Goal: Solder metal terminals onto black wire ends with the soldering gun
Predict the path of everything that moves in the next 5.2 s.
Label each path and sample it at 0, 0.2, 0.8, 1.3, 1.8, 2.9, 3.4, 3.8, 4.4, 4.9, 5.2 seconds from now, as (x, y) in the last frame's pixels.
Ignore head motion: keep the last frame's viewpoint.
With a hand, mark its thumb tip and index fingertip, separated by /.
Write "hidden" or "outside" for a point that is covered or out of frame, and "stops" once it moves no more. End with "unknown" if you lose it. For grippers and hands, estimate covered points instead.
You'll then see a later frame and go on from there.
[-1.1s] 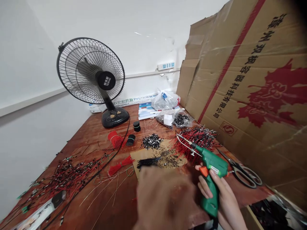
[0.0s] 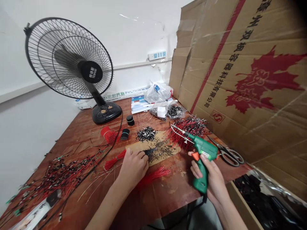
green soldering gun: (203, 154) (202, 153) (202, 152) (202, 152) (201, 153) (198, 149) (204, 153) (216, 164) (199, 152) (201, 161) (200, 163)
black wire with metal terminal: hidden hidden (159, 153) (152, 156) hidden hidden (159, 152) (161, 153) (153, 150) hidden hidden
left hand: (147, 158)/(145, 163) (146, 158)/(146, 161) (158, 153)/(157, 155) (153, 155)/(153, 155) (146, 157)/(144, 161) (154, 153)/(159, 152) (161, 153)/(160, 153) (161, 153)/(161, 154) (153, 153)/(154, 151) (154, 157)/(157, 154) (155, 158)/(158, 155)
right hand: (199, 155)/(192, 153) (199, 154)/(192, 153) (199, 153)/(191, 152) (200, 154)/(192, 151) (198, 154)/(189, 151) (195, 154)/(188, 149) (201, 157)/(194, 152) (213, 170)/(205, 165) (195, 157)/(191, 156) (198, 167)/(197, 170) (196, 167)/(196, 171)

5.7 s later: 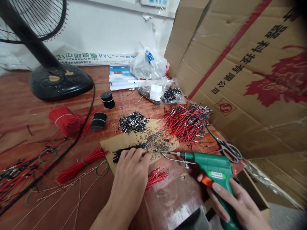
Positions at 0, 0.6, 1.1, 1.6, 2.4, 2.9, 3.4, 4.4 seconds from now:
green soldering gun: (214, 172) (213, 172) (217, 176) (210, 175) (210, 178) (214, 177) (217, 157) (212, 158)
left hand: (147, 161)/(152, 156) (145, 160)/(150, 158) (144, 159)/(150, 160) (149, 154)/(150, 156) (150, 154)/(151, 156) (149, 154)/(149, 156) (158, 152)/(155, 148) (158, 151)/(154, 150)
right hand: (213, 182)/(209, 184) (213, 183)/(209, 187) (214, 189)/(208, 188) (206, 186)/(205, 188) (206, 189)/(202, 189) (210, 188)/(205, 186) (210, 165)/(203, 157) (211, 167)/(202, 161)

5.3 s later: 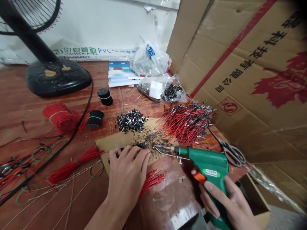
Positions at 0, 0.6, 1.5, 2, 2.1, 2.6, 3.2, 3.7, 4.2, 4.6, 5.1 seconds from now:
right hand: (207, 181)/(205, 182) (207, 183)/(202, 180) (206, 186)/(208, 191) (205, 185)/(208, 193) (205, 185)/(207, 193) (205, 184)/(203, 185) (205, 184)/(202, 186) (207, 184)/(203, 186) (206, 183)/(204, 186) (206, 183)/(202, 183) (207, 183)/(205, 181)

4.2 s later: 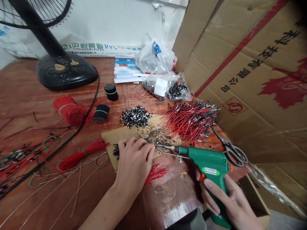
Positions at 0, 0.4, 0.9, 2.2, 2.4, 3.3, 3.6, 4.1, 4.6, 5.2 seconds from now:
green soldering gun: (209, 169) (209, 169) (212, 169) (215, 168) (215, 168) (221, 167) (222, 167) (221, 168) (221, 168) (211, 184)
left hand: (152, 147)/(153, 151) (152, 147)/(153, 151) (151, 147)/(153, 151) (151, 148)/(153, 149) (155, 148)/(156, 148) (147, 174)/(146, 172) (145, 174)/(143, 178) (145, 175)/(143, 178) (141, 175)/(145, 174) (177, 229)/(187, 228)
right hand: (207, 178)/(205, 182) (207, 178)/(203, 179) (209, 178)/(206, 177) (212, 177)/(204, 172) (211, 177)/(204, 173) (217, 176)/(209, 171) (217, 175)/(210, 170) (216, 176)/(208, 168) (218, 176)/(211, 173) (200, 216)/(193, 185)

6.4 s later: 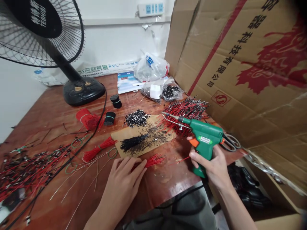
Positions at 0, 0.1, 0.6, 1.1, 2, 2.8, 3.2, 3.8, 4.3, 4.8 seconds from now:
green soldering gun: (204, 138) (205, 138) (205, 138) (204, 138) (204, 138) (207, 147) (205, 140) (201, 138) stops
left hand: (142, 169)/(148, 163) (142, 169)/(148, 163) (141, 168)/(147, 160) (142, 167)/(146, 159) (144, 167)/(146, 159) (194, 173)/(196, 169) (151, 149)/(156, 146) (150, 141)/(149, 139) (151, 141)/(152, 139) (153, 142)/(152, 139)
right hand: (191, 150)/(193, 138) (192, 151)/(193, 137) (193, 151)/(194, 139) (192, 151)/(194, 139) (193, 151)/(194, 139) (194, 161)/(197, 150) (192, 150)/(194, 141) (194, 143)/(193, 144) (195, 143)/(192, 141) (195, 143)/(192, 141)

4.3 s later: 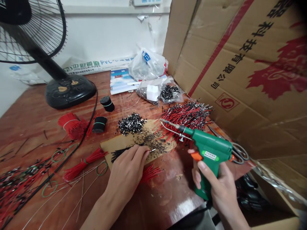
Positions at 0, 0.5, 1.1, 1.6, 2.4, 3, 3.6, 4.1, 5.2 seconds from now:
green soldering gun: (208, 153) (208, 153) (209, 152) (209, 152) (208, 153) (207, 153) (202, 169) (204, 172) (203, 174)
right hand: (201, 160)/(196, 154) (200, 160)/(196, 154) (200, 161)/(194, 151) (200, 161)/(196, 153) (200, 161)/(197, 160) (200, 164)/(197, 156) (199, 180)/(195, 175) (200, 184)/(199, 183) (199, 185)/(199, 189)

